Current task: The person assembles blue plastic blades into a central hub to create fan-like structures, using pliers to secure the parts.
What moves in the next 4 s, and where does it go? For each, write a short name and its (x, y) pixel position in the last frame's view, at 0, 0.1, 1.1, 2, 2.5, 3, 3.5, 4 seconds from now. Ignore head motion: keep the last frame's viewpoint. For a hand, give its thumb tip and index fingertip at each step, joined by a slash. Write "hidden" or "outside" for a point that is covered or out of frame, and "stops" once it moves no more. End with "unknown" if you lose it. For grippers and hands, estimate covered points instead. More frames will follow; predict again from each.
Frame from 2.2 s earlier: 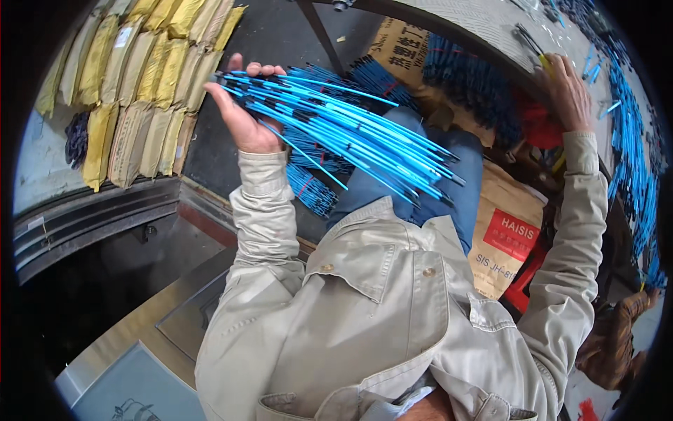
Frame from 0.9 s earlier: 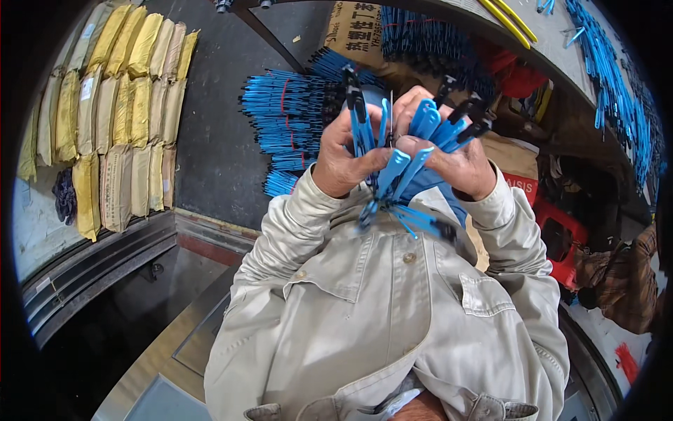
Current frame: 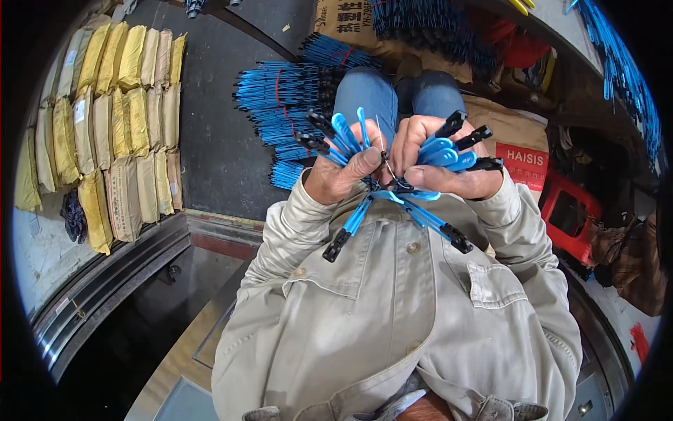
bundle of blue ribs with black tips: (389, 174) (387, 175) (390, 139) (378, 96) (395, 112) (400, 165) (405, 174) (400, 175)
gray notched plastic hub: hidden hidden hidden hidden outside (410, 152) (417, 158) (411, 160)
left hand: (375, 153)/(382, 156) (374, 152)/(381, 157) (389, 143)/(386, 123) (368, 109)/(386, 96) (386, 133)/(405, 109) (401, 174)/(402, 146) (410, 177)/(408, 151) (403, 184)/(398, 153)
right hand: (409, 178)/(413, 170) (405, 189)/(410, 173) (406, 140)/(407, 112) unknown

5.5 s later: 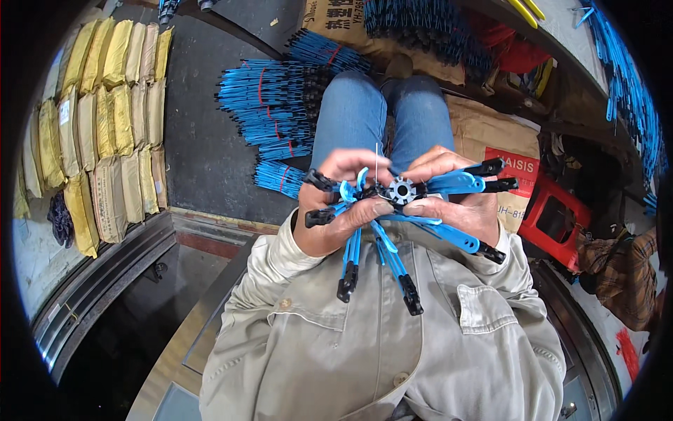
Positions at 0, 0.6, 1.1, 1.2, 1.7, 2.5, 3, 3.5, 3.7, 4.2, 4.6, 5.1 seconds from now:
bundle of blue ribs with black tips: (387, 205) (390, 219) (393, 229) (393, 235) (395, 225) (398, 151) (402, 163) (379, 187) (380, 189) (379, 201) (379, 207) (382, 211)
gray notched plastic hub: (402, 191) (409, 210) (409, 222) (407, 230) (402, 215) (400, 163) (402, 180) (380, 189) (378, 191) (377, 202) (377, 207) (380, 211)
left hand: (389, 212)/(387, 166) (367, 207)/(368, 202) (381, 225)/(371, 209) (381, 227)/(372, 212) (385, 203)/(378, 192) (393, 183)/(391, 143) (409, 197)/(406, 160) (390, 221)/(391, 182) (400, 218)/(391, 187) stops
right hand: (408, 214)/(412, 178) (415, 234)/(416, 195) (417, 246)/(417, 206) (416, 251)/(415, 212) (412, 238)/(404, 204) (396, 187)/(415, 156) (412, 205)/(421, 164) (390, 212)/(388, 204) (384, 209)/(389, 202) (383, 205)/(401, 200) (407, 220)/(407, 189) (408, 203)/(402, 191)

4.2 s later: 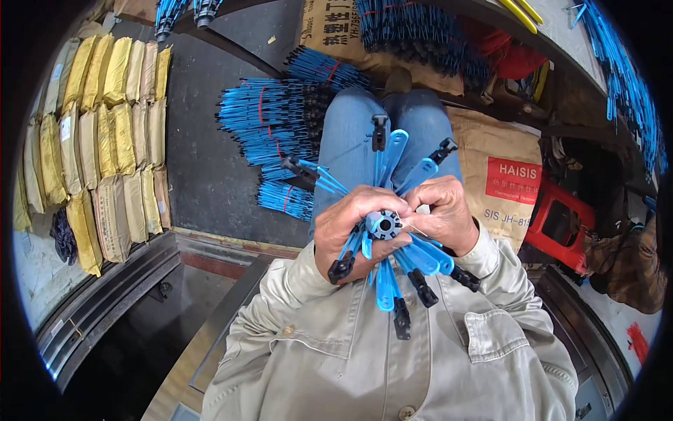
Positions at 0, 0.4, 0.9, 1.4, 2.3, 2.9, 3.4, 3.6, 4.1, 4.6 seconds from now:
bundle of blue ribs with black tips: (387, 223) (388, 229) (392, 234) (390, 236) (393, 237) (400, 242) (395, 252) (395, 251) (389, 256) (361, 187)
gray notched plastic hub: (385, 224) (385, 230) (389, 234) (390, 234) (392, 232) (400, 233) (390, 241) (393, 241) (386, 250) (348, 193)
left hand: (411, 237)/(399, 207) (408, 233)/(397, 204) (410, 238)/(401, 206) (414, 245)/(399, 210) (411, 251)/(397, 209) (418, 253)/(406, 209) (413, 253)/(407, 218) (411, 249)/(407, 219) (408, 246)/(403, 228) (393, 210)/(380, 188)
right hand: (391, 227)/(409, 220) (417, 241)/(416, 210) (418, 225)/(411, 213) (418, 210)/(409, 217) (415, 230)/(412, 225) (429, 229)/(421, 240) (428, 241)/(422, 243) (429, 251)/(432, 250) (451, 256)/(431, 253) (541, 40)/(514, 31)

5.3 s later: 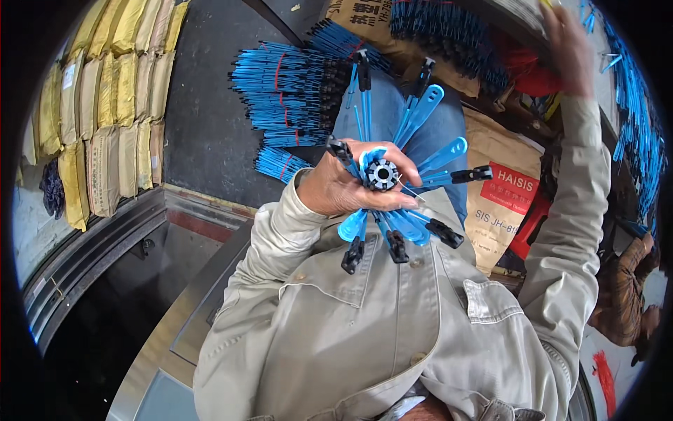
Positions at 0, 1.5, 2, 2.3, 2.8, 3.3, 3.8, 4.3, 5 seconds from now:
bundle of blue ribs with black tips: (391, 174) (397, 232) (392, 216) (394, 211) (398, 210) (399, 208) (404, 219) (398, 222) (392, 199)
yellow-handled pliers: (547, 6) (476, 220) (481, 197) (481, 209) (465, 215) (460, 215) (464, 243) (452, 250) (447, 227)
gray notched plastic hub: (383, 175) (395, 233) (387, 215) (391, 211) (393, 210) (393, 208) (403, 218) (391, 219) (386, 200)
left hand: (411, 208)/(409, 183) (404, 261)/(418, 229) (403, 224)/(410, 208) (406, 221)/(419, 201) (406, 226)/(418, 198) (406, 225)/(420, 195) (414, 235)/(433, 204) (408, 265)/(435, 217) (409, 247)/(430, 194)
right hand: (547, 17)/(550, 15) (495, 210)/(497, 196) (478, 182)/(480, 170) (480, 171)/(482, 170) (466, 188)/(457, 180) (463, 198)/(456, 188) (481, 266)/(485, 243) (466, 287)/(463, 254) (476, 242)/(481, 207)

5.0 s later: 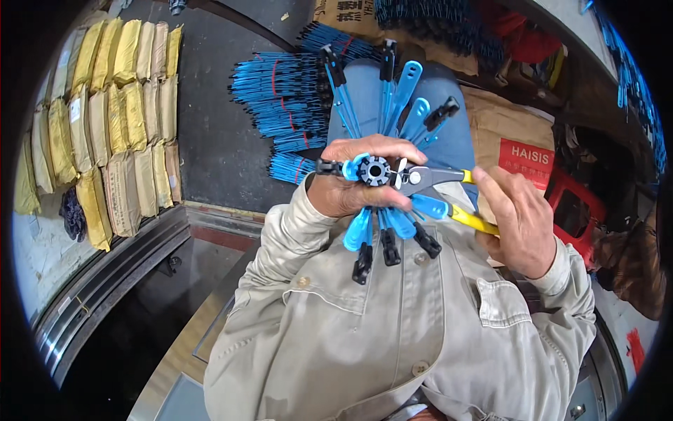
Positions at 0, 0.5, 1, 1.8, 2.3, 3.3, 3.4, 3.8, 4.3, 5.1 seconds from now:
bundle of blue ribs with black tips: (381, 168) (386, 177) (389, 190) (392, 164) (404, 165) (403, 122) (398, 109) (248, 69) outside outside
yellow-handled pliers: (442, 189) (446, 199) (449, 205) (450, 168) (451, 166) (474, 160) (475, 151) outside outside outside
gray notched plastic hub: (374, 171) (379, 179) (384, 196) (386, 170) (397, 167) (387, 135) (386, 121) hidden hidden hidden
left hand: (406, 219)/(421, 158) (404, 235)/(422, 168) (405, 249)/(425, 179) (424, 204)/(412, 145) (430, 199)/(421, 150) (416, 168)/(413, 129) (411, 140)/(407, 110) (235, 73)/(239, 52) unknown
right hand: (484, 209)/(480, 166) (477, 247)/(470, 205) (484, 234)/(479, 214) (477, 186)/(474, 160) (459, 186)/(471, 173) (476, 192)/(480, 169) (473, 190)/(475, 165) outside outside unknown

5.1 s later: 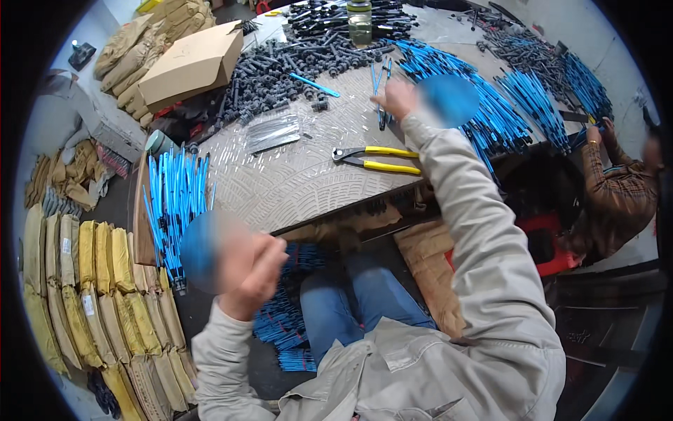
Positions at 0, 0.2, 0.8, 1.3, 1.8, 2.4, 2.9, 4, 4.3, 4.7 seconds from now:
blue hinged rib with black joints: (384, 93) (392, 89) (331, 217) (329, 216) (351, 189) (320, 340) (318, 344) (234, 159) (228, 143) (238, 106)
pile of loose blue ribs: (463, 97) (463, 97) (463, 97) (463, 97) (463, 97) (463, 97) (463, 97) (450, 99) (458, 107) (461, 123)
left hand: (274, 255)/(272, 242) (296, 276)/(297, 266) (317, 192)/(317, 184) (318, 165)/(325, 158) (316, 139)/(333, 136) (248, 318)/(270, 303) (272, 336)/(273, 314) (217, 152)/(221, 144) (209, 129)/(214, 127) (218, 97)/(225, 94)
right hand: (379, 95)/(389, 92) (389, 99)/(397, 94) (369, 249)/(367, 225) (355, 238)/(356, 242) (370, 211)/(373, 215) (357, 320)/(349, 313) (349, 348)/(336, 354) (414, 46)/(440, 39) (416, 56)/(437, 49) (424, 64)/(429, 55)

